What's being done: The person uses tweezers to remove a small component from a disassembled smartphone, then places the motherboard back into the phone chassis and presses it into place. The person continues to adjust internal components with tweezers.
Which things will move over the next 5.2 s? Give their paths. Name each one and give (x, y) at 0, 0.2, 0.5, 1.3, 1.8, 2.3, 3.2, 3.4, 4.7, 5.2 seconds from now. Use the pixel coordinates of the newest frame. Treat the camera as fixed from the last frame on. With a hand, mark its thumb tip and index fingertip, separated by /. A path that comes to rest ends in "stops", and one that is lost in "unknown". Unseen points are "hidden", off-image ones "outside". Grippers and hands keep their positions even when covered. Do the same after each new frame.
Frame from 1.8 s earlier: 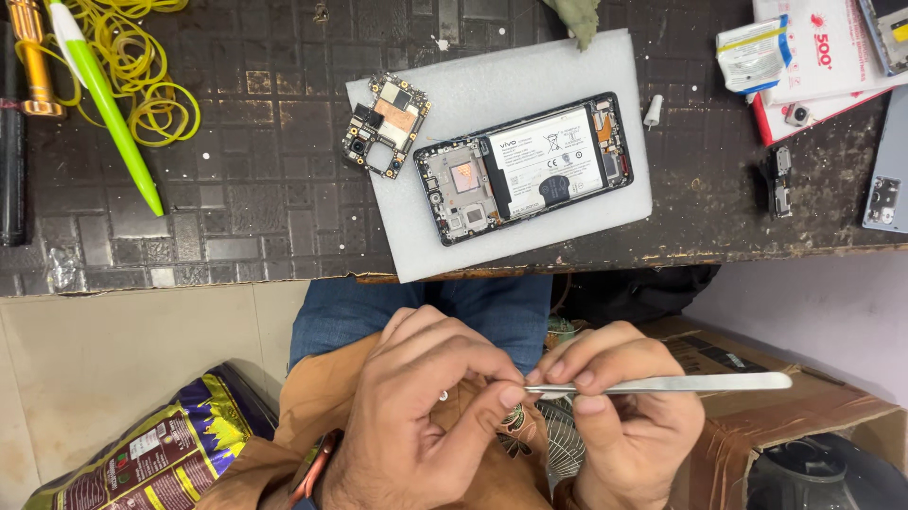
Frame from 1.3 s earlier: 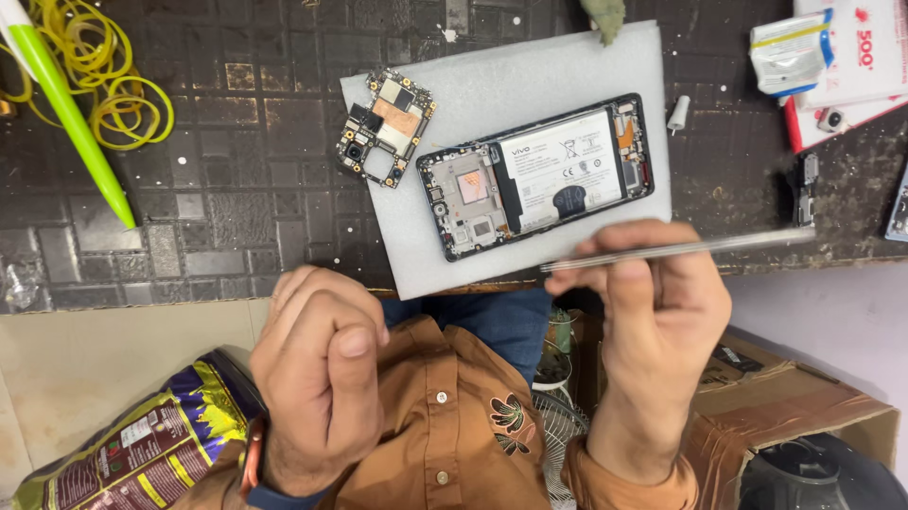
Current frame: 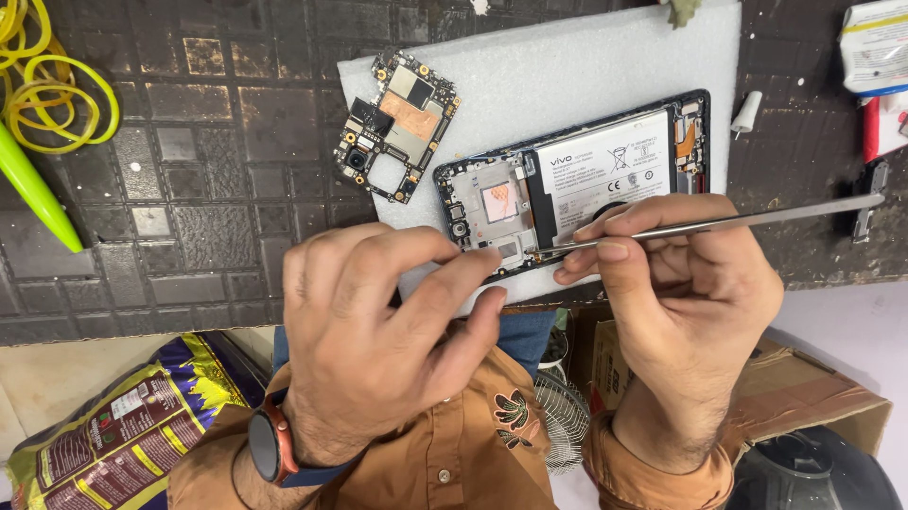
metal tweezers: (712, 225) (708, 229) (713, 235) (721, 245) (718, 255) (716, 256) (705, 288) (697, 301) (699, 308) (695, 312)
left hand: (491, 296)/(482, 266) (505, 295)/(521, 250) (505, 289)/(526, 243) (504, 301)/(528, 253) (508, 302)/(529, 254) (505, 287)/(525, 246) (507, 292)/(509, 264) (514, 284)/(519, 255) (511, 289)/(512, 264) (509, 289)/(511, 261)
right hand: (610, 228)/(624, 223) (606, 230)/(621, 232) (609, 231)/(621, 234) (616, 236)/(638, 228) (614, 241)/(637, 232) (611, 238)/(631, 234) (613, 260)/(643, 251) (602, 263)/(632, 253) (601, 268)/(630, 255) (592, 265)/(621, 265)

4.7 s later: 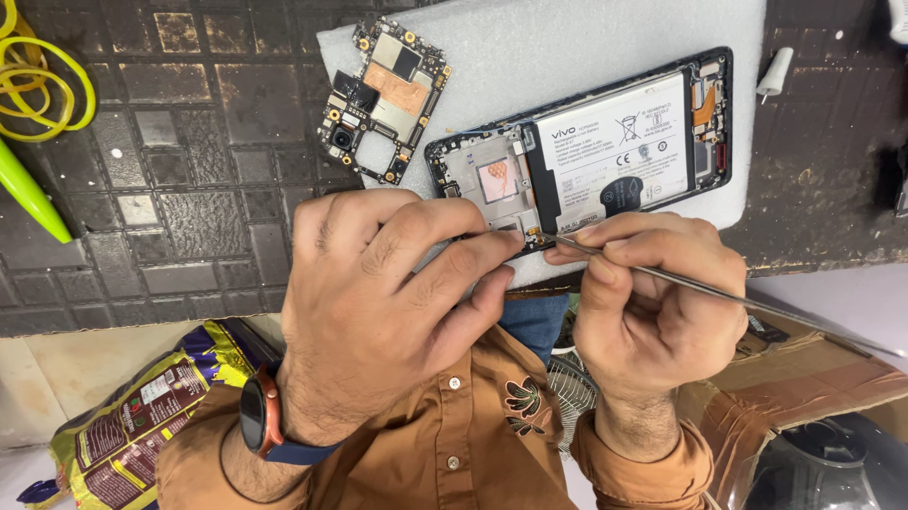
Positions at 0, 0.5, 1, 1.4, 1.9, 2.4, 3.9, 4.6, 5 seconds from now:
metal tweezers: (712, 290) (709, 295) (712, 283) (711, 294) (707, 297) (703, 290) (706, 286) (719, 288) (745, 287)
right hand: (603, 248)/(637, 234) (595, 245)/(628, 245) (603, 237)/(630, 223) (595, 241)/(620, 236) (602, 247)/(624, 233) (601, 246)/(623, 232) (602, 242)/(622, 233) (606, 243)/(630, 230) (641, 260)/(661, 252)

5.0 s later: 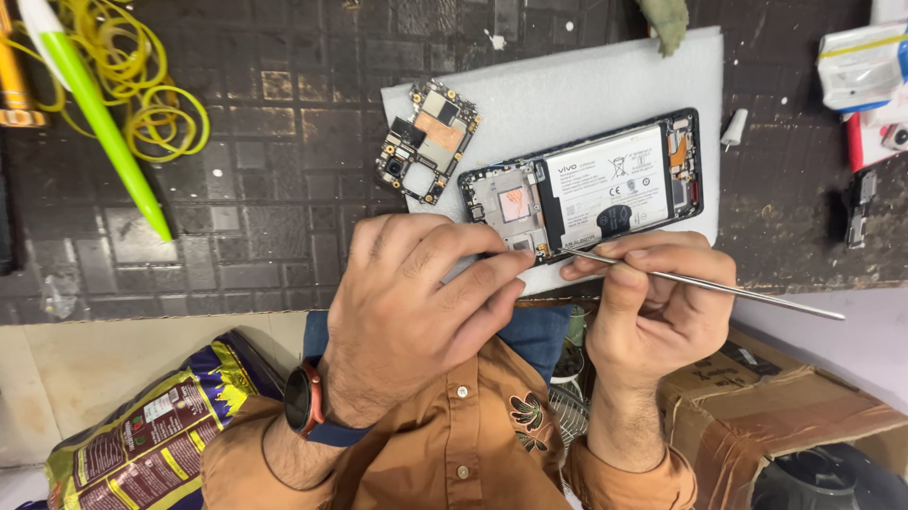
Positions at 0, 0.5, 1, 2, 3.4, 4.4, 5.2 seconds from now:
metal tweezers: (707, 285) (716, 290) (712, 283) (718, 290) (719, 281) (720, 284) (795, 154)
phone motherboard: (428, 140) (428, 140) (436, 125) (368, 400) (412, 404) (394, 340) (377, 340)
left hand: (510, 289)/(518, 261) (472, 175)/(435, 86) (461, 145)/(398, 49) (265, 449)/(406, 247) (358, 467)/(377, 336) (333, 402)/(346, 259) (337, 413)/(315, 263)
right hand: (625, 264)/(641, 261) (636, 264)/(652, 259) (634, 254)/(653, 251) (640, 266)/(657, 257) (638, 255)/(654, 252) (640, 264)/(656, 255) (749, 193)/(773, 157)

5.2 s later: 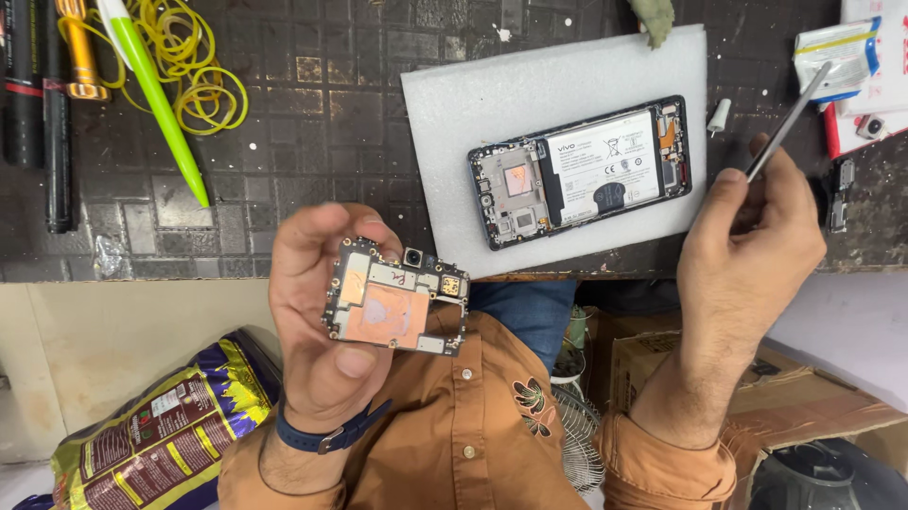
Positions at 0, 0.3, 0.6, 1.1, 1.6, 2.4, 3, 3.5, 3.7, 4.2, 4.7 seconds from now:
metal tweezers: (777, 135) (736, 138) (722, 147) stops
phone motherboard: (397, 297) (396, 296) (418, 321) (471, 336) (485, 336) (512, 316) (489, 310) (489, 230) (509, 191) (521, 188) (524, 186)
left hand: (364, 356)/(341, 226) (361, 329)/(352, 227) (381, 346)/(379, 244) (435, 353)/(439, 263) (468, 361)/(449, 272) (460, 324)/(458, 300) (447, 310)/(454, 290) (456, 220)/(447, 198) (474, 177)/(470, 161) (495, 169)/(489, 156) (500, 161)/(487, 148)
right hand: (737, 173)/(758, 140) (721, 174)/(737, 151) (723, 188)/(759, 164) (509, 363)/(557, 354) (482, 353)/(519, 351) (545, 347)/(551, 295) (488, 349)/(532, 284) (532, 320)/(582, 273) (551, 297)/(584, 262) (540, 282)/(574, 259) (540, 278)/(570, 261)

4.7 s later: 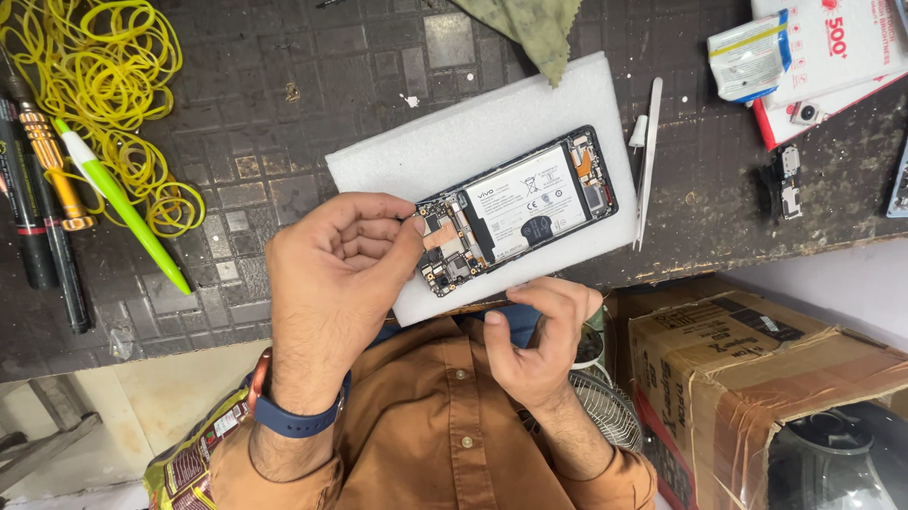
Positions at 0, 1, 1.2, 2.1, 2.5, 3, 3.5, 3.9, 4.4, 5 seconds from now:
left hand: (418, 226)/(409, 213) (415, 223)/(412, 209) (416, 223)/(410, 206) (416, 220)/(410, 216) (419, 220)/(410, 216) (419, 224)/(408, 214) (419, 220)/(407, 211) (419, 223)/(405, 213) (415, 218)/(392, 211) (412, 219)/(390, 213)
right hand: (494, 310)/(515, 293) (496, 307)/(513, 293) (498, 308)/(513, 295) (498, 310)/(510, 298) (497, 310)/(511, 296) (433, 306)/(481, 272) (431, 292)/(469, 272) (433, 292)/(467, 272) (604, 224)/(628, 202) (623, 201)/(684, 165)

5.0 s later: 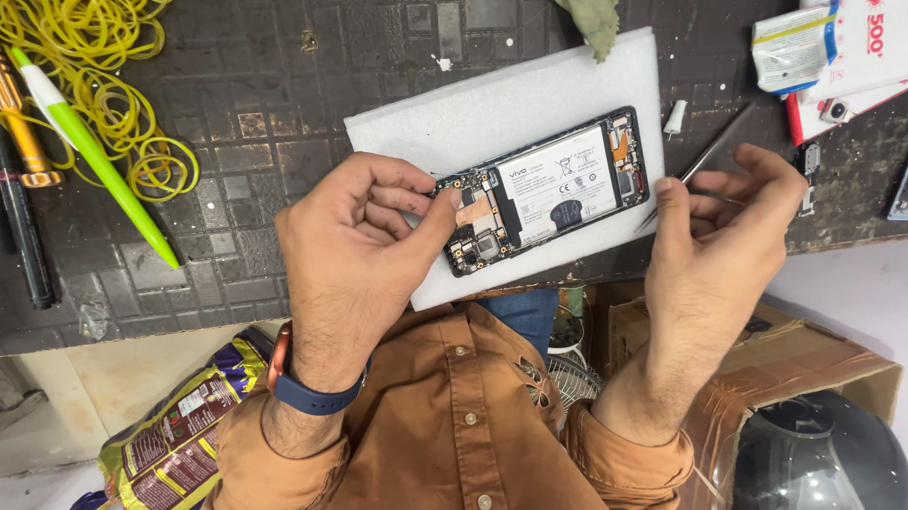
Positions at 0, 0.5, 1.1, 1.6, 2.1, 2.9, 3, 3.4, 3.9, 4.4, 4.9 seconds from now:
metal tweezers: (698, 164) (723, 142) (549, 52) (489, 55) (528, 66) (587, 79) (625, 90) (755, 181) (512, 318) (498, 310) (469, 288)
left hand: (451, 193)/(425, 184) (448, 196)/(425, 184) (439, 208)/(414, 183) (441, 208)/(416, 183) (444, 207)/(416, 184) (441, 194)/(429, 183) (441, 193)/(428, 183) (442, 195)/(420, 166) (445, 198)/(421, 158) (448, 193)/(427, 164) (452, 196)/(428, 169)
right hand: (667, 186)/(740, 152) (697, 198)/(708, 169) (507, 88)/(524, 87) (447, 100)/(468, 81) (478, 94)/(495, 93) (538, 101)/(558, 94) (584, 112)/(596, 99) (783, 185)/(747, 165) (500, 295)/(506, 264) (480, 298)/(507, 244) (480, 308)/(501, 242)

